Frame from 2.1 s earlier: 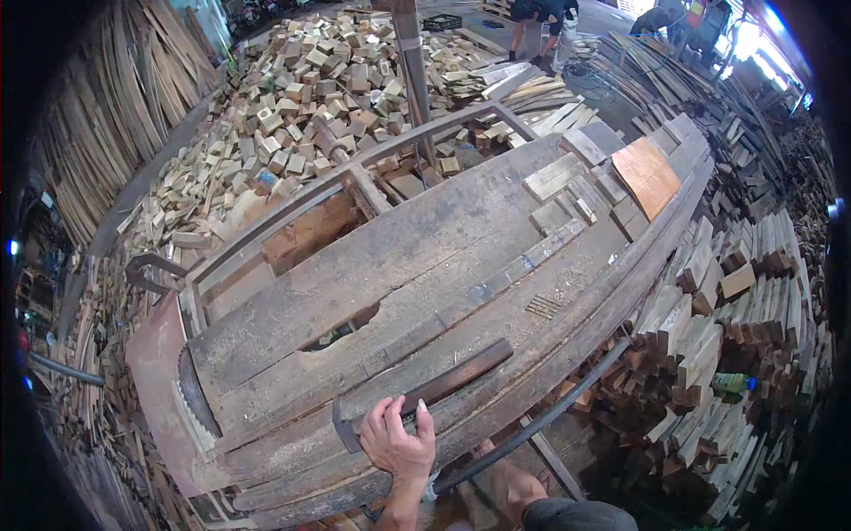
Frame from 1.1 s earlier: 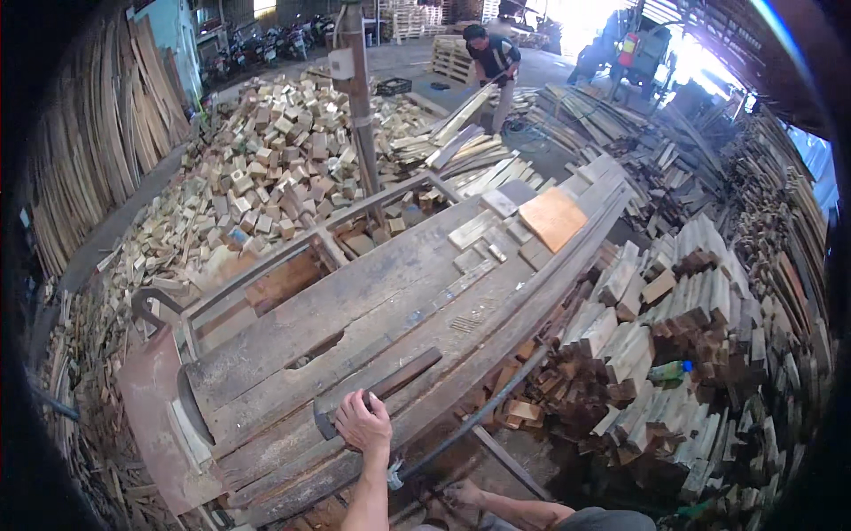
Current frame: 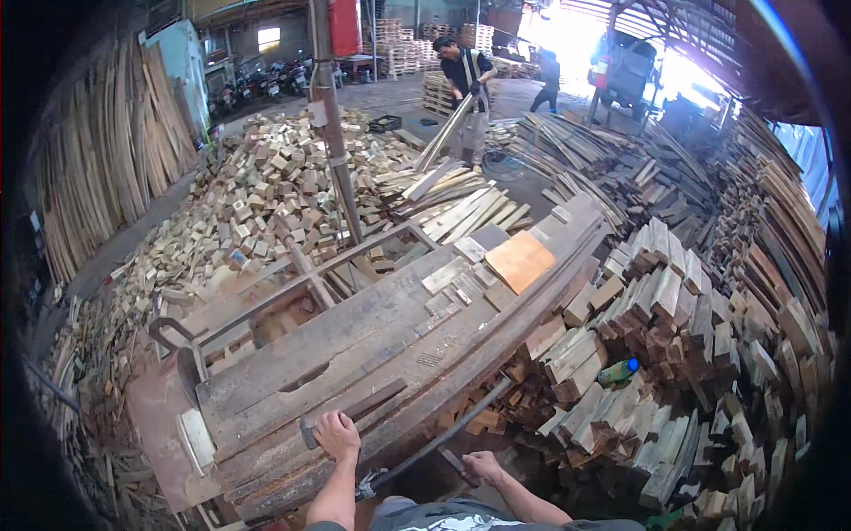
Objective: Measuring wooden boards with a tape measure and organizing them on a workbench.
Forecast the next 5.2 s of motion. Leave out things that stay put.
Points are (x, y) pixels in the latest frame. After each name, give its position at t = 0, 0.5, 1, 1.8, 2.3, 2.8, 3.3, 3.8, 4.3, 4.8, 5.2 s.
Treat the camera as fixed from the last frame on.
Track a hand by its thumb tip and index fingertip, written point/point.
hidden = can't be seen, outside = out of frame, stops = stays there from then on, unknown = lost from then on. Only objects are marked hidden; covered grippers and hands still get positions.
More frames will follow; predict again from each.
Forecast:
sliding wooden saw table: (379, 345) (374, 346) (341, 384) stops
left hand: (342, 416)/(338, 415) (344, 419)/(336, 417) (351, 464)/(337, 457) outside outside outside outside outside outside outside outside
right hand: (463, 457)/(461, 465) (456, 458)/(456, 466) (432, 459)/(437, 466) outside outside unknown

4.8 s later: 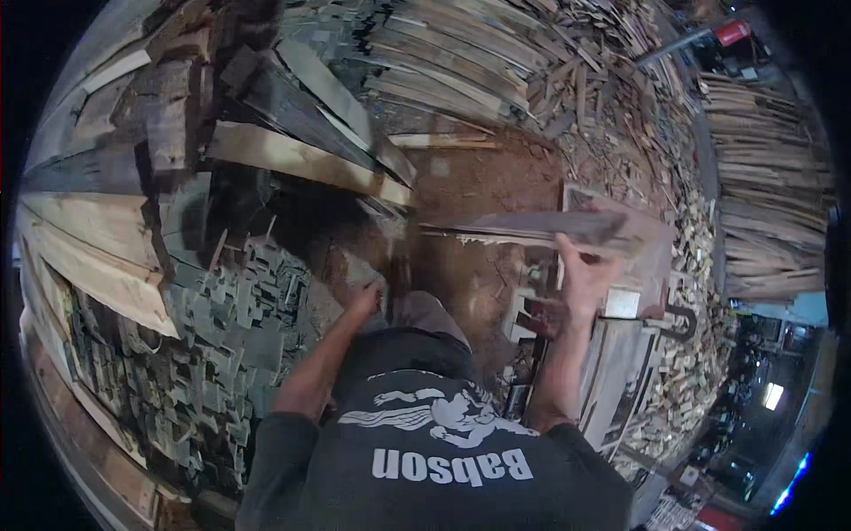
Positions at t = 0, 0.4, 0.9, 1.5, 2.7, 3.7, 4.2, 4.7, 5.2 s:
long grey wooden boards: (532, 228) (580, 387) (522, 403) (529, 394) (695, 435) (595, 391) (593, 407) stops
left hand: (383, 282)/(382, 289) (472, 311)/(481, 322) (502, 375)/(503, 371) (544, 394)/(558, 400) (688, 447)/(694, 428) (592, 383)/(596, 385) (582, 411)/(591, 412) stops
right hand: (557, 237)/(595, 208) (645, 455)/(689, 415) outside/(595, 518) outside/(511, 527) (553, 470)/(554, 468) (574, 460)/(579, 459) (573, 451)/(584, 452) (564, 478)/(558, 478) (561, 475)/(559, 474)

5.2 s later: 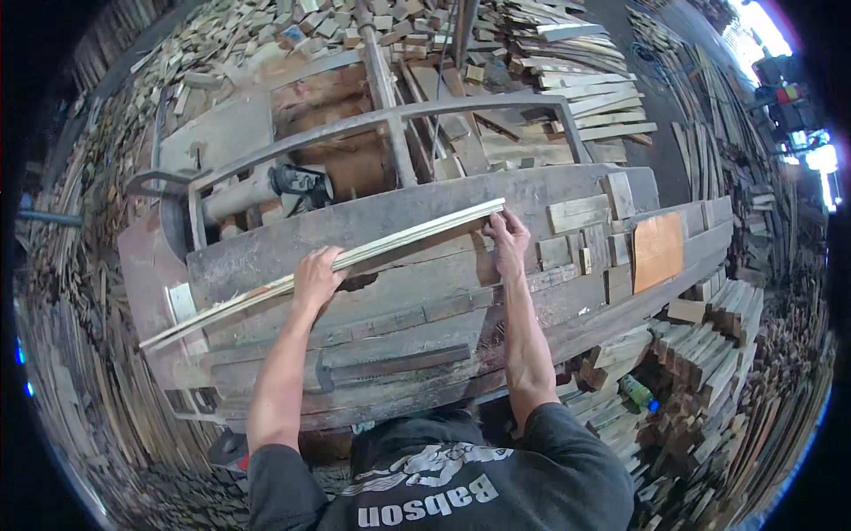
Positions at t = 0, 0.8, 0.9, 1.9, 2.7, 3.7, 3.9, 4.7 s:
long grey wooden boards: (330, 267) (318, 267) (318, 269) (370, 271) (414, 282) (349, 295) (336, 296) (350, 282)
left hand: (346, 267)/(343, 253) (345, 268)/(338, 256) (346, 269)/(338, 256) (362, 287)/(360, 274) (310, 276)/(300, 262) (297, 296)/(290, 294) (299, 302)/(283, 290) (341, 340)/(330, 335)
right hand: (494, 215)/(499, 204) (495, 210)/(496, 205) (495, 210)/(496, 205) (373, 270)/(383, 260) (435, 256)/(454, 267) (459, 250)/(469, 245) (444, 260)/(453, 238) (438, 265)/(456, 242)

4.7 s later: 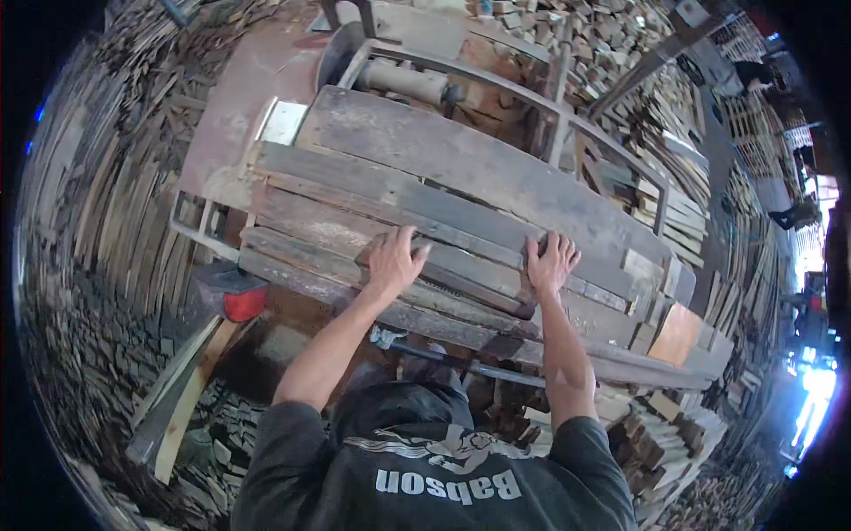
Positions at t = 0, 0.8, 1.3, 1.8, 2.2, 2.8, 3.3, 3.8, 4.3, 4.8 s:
dark-handled hammer: (463, 285) (463, 285) (463, 285) (463, 285) (463, 285) (463, 285) (463, 285) (463, 285) (463, 285) (480, 290)
sliding wooden saw table: (488, 228) (488, 228) (470, 221) (472, 223) (472, 219) (471, 223) (489, 233) (491, 238) (487, 233) (487, 233)
left hand: (426, 247)/(417, 237) (399, 207)/(388, 187) (399, 197)/(390, 172) (405, 198)/(393, 172) (406, 197)/(392, 171) (398, 195)/(392, 172) (389, 192)/(385, 170) (394, 194)/(383, 166) (419, 238)/(409, 224) (443, 251)/(433, 244)

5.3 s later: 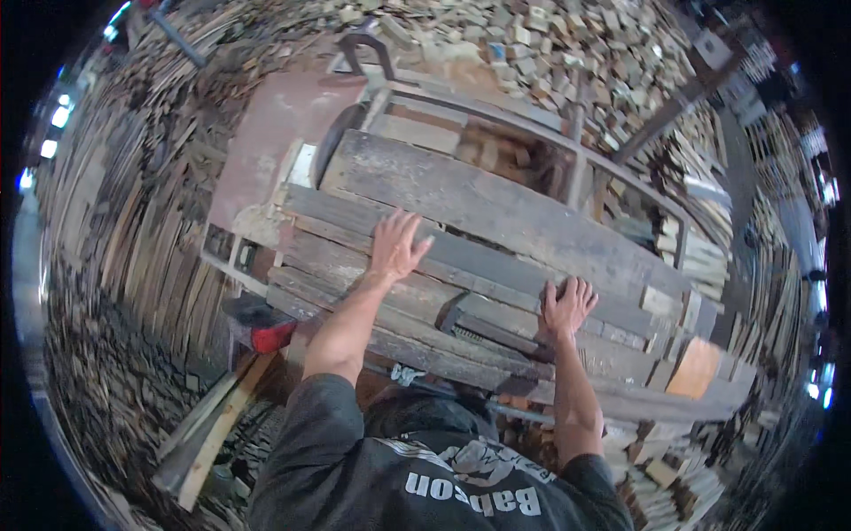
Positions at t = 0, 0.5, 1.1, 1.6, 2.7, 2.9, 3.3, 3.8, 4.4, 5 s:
left hand: (429, 241)/(417, 216) (441, 245)/(426, 221) (441, 244)/(426, 220) (442, 245)/(426, 220) (443, 243)/(426, 220) (442, 243)/(425, 220) (442, 243)/(425, 219) (442, 244)/(425, 219) (442, 242)/(426, 218) (334, 226)/(323, 218)

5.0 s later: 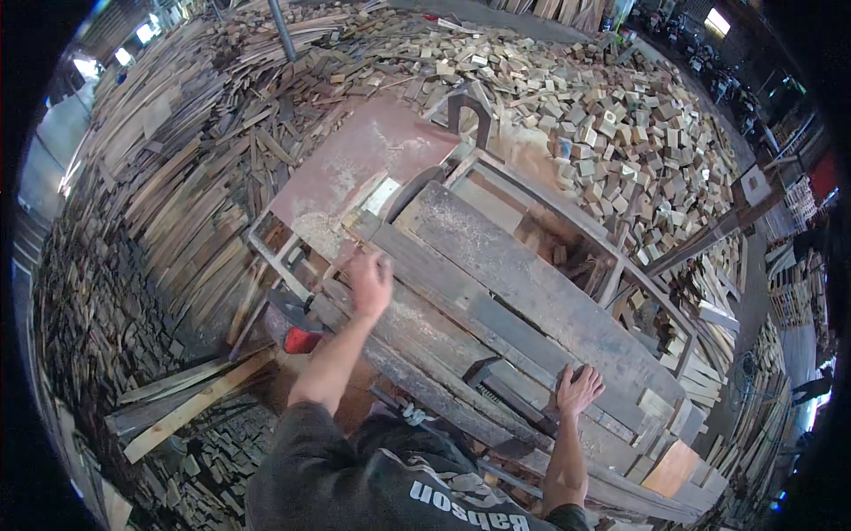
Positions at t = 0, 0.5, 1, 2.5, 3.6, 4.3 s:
long grey wooden boards: (495, 316) (506, 332) (517, 352) (535, 354) (554, 368) (676, 372)
sliding wooden saw table: (525, 339) (537, 355) (550, 376) (571, 383) stops
left hand: (393, 265)/(384, 253) (370, 223)/(351, 220) (353, 218)/(333, 221) (417, 385)/(411, 368) (552, 354)/(549, 352) (689, 365)/(680, 371)
right hand: (570, 369)/(588, 368) (575, 381)/(593, 380) (562, 377)/(580, 378) (568, 365)/(570, 369) (562, 458)/(581, 451) (520, 479)/(529, 478)

